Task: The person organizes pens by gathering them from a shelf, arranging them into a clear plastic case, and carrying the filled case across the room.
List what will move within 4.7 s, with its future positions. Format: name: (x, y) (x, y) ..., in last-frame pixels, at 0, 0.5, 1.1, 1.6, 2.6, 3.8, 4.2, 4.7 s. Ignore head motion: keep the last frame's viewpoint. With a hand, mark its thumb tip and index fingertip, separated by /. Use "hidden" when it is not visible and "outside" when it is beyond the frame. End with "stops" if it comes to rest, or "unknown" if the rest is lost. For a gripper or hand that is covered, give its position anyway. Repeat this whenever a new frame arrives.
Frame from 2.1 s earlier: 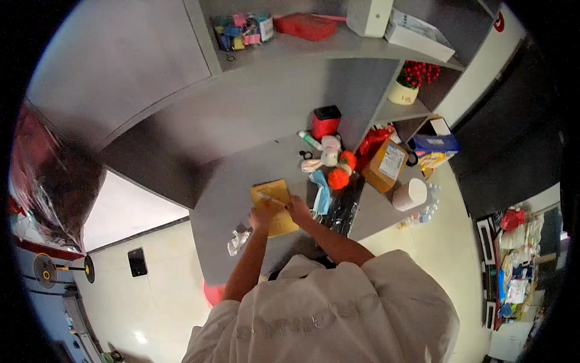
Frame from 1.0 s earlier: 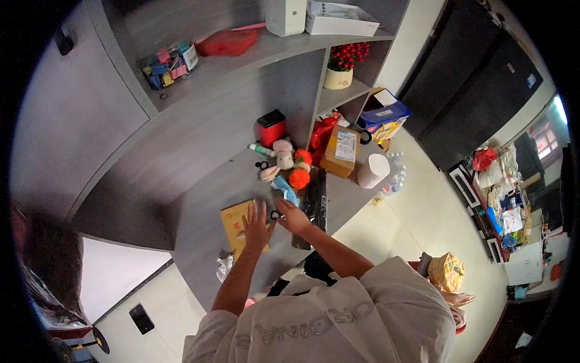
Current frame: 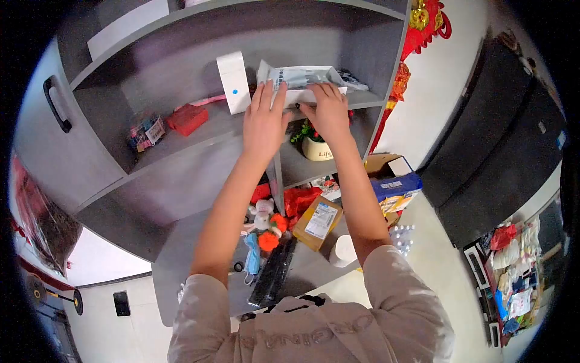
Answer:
white open box: (302, 83) (303, 89) (304, 160) (314, 213) (325, 211) stops
single black pen: hidden hidden hidden hidden hidden (324, 74) (324, 74) (344, 150)
left hand: (287, 114)/(283, 86) (289, 109)/(280, 99) (293, 190)/(283, 184) (307, 234)/(302, 225) (326, 229)/(324, 212) (332, 112)/(316, 98) (325, 110)/(318, 91) (333, 162)/(335, 148)
right hand: (306, 106)/(312, 85) (316, 107)/(323, 98) (320, 183)/(328, 176) (325, 229)/(330, 222) (335, 229)/(334, 217) (335, 79)/(332, 74) (337, 80)/(336, 77) (357, 152)/(354, 145)

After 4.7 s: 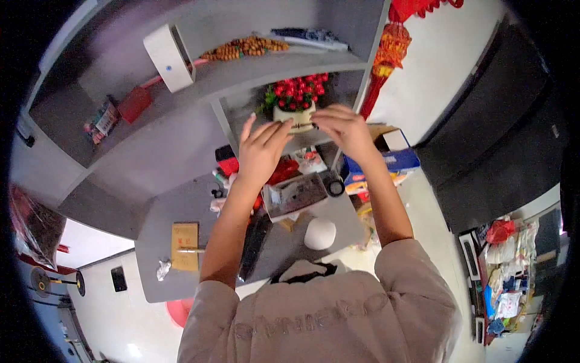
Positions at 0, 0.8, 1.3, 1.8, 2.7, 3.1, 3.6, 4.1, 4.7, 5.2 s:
single black pen: (303, 125) (300, 196) hidden hidden hidden hidden hidden hidden hidden hidden
bunch of dark pens: hidden hidden hidden (289, 32) (283, 41) (280, 41) (279, 53) (295, 56) (302, 53) (307, 55)
left hand: (289, 139)/(290, 123) (287, 203)/(286, 195) (286, 76)/(282, 50) (279, 43)/(274, 26) (276, 46)/(273, 39) (268, 46)/(267, 45) (267, 47)/(267, 46) (282, 56)/(282, 49) (288, 59)/(292, 48) (284, 58)/(285, 53)
right hand: (320, 127)/(316, 119) (314, 194)/(309, 184) (311, 62)/(308, 47) (297, 37)/(296, 26) (291, 41)/(287, 34) (291, 42)/(292, 29) (288, 63)/(294, 54) (315, 58)/(313, 54) (326, 58)/(317, 52) (334, 58)/(326, 53)

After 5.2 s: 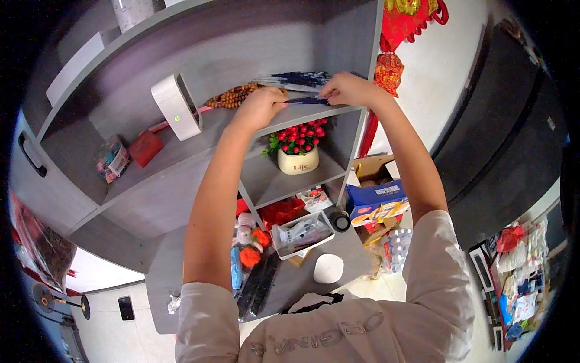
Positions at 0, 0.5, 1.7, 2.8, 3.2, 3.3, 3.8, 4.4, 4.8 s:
white open box: (304, 234) (304, 234) (304, 234) (304, 234) (304, 234) (304, 234) (297, 235) (301, 233) (268, 251)
bunch of dark pens: (305, 101) (296, 107) (289, 120) (300, 224) (302, 229) (304, 231) (307, 235) (249, 283) (249, 283)
left hand: (284, 106)/(285, 100) (283, 111)/(285, 107) (302, 115)/(314, 117) (296, 217)/(304, 214) (301, 236)/(310, 237) (302, 241)/(309, 241) (301, 256)/(291, 239) (284, 249)/(269, 237) (255, 273)/(241, 262)
right hand: (331, 102)/(324, 97) (319, 121)/(305, 102) (320, 132)/(317, 121) (313, 229)/(315, 234) (319, 231)/(325, 232) (320, 230)/(325, 230) (317, 233)/(313, 225) (326, 219)/(327, 214) (296, 231)/(294, 227)

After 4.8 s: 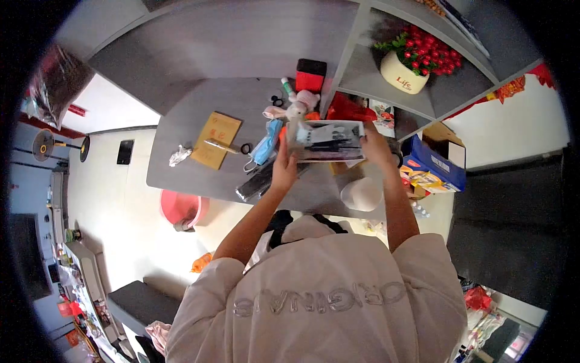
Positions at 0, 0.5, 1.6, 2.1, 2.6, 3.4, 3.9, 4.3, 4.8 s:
white open box: (326, 141) (276, 161) (266, 161) stops
white and gold pen: (221, 146) (221, 146) (229, 150) (237, 151) (229, 147) (215, 141) hidden hidden hidden
blue face mask: (266, 142) (266, 142) (266, 142) (266, 142) (266, 142) (245, 139) stops
left hand: (293, 157)/(284, 137) (245, 175)/(245, 165) (232, 156)/(228, 146) (237, 155)/(236, 150) (237, 155)/(238, 153) (215, 148)/(216, 138) (211, 155)/(210, 154) (211, 151)/(211, 149) (270, 158)/(272, 152)
right hand: (362, 139)/(361, 133) (309, 149)/(310, 147) (298, 151)/(300, 149) stops

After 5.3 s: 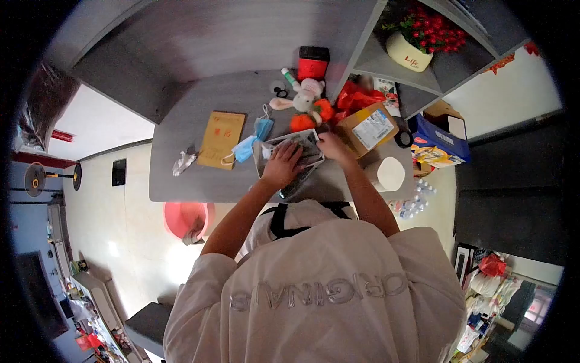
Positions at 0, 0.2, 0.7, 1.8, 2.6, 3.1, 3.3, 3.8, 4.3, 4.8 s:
white open box: (290, 152) (293, 151) (356, 131) (386, 128) stops
bunch of dark pens: hidden hidden hidden (471, 0) outside outside outside outside outside outside
left hand: (300, 166)/(300, 148) (302, 173)/(305, 148) (336, 155)/(342, 137) (429, 88)/(437, 71) outside outside outside outside outside outside
right hand: (317, 143)/(318, 141) (324, 141)/(324, 140) (387, 130)/(388, 129) (457, 72)/(455, 60) (457, 2)/outside (461, 2)/outside (455, 1)/outside (463, 3)/outside (467, 5)/outside (475, 18)/(469, 3)

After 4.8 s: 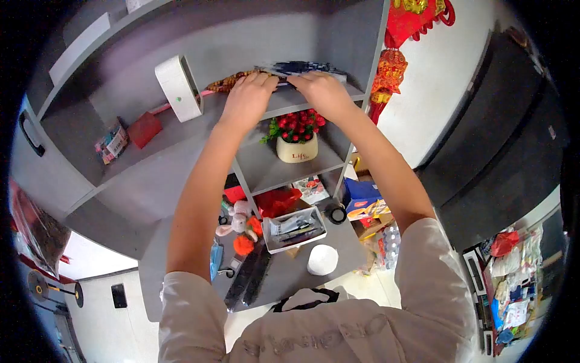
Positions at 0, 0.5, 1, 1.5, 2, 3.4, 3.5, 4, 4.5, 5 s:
bunch of dark pens: (284, 82) (289, 185) (292, 228) (295, 231) stops
left hand: (268, 91)/(272, 81) (277, 193)/(283, 175) (290, 239)/(284, 218) (292, 245)/(282, 225) (296, 248)/(285, 229) (297, 257)/(290, 236) (297, 254)/(292, 232) (289, 113)/(286, 88) (276, 77)/(273, 61) (278, 81)/(275, 63)
right hand: (304, 90)/(293, 78) (307, 192)/(295, 178) (303, 226)/(294, 218) (310, 234)/(306, 212) (312, 242)/(310, 222) (309, 250)/(310, 230) (308, 248)/(309, 228) (301, 103)/(310, 73) (293, 83)/(298, 64) (300, 80)/(295, 70)

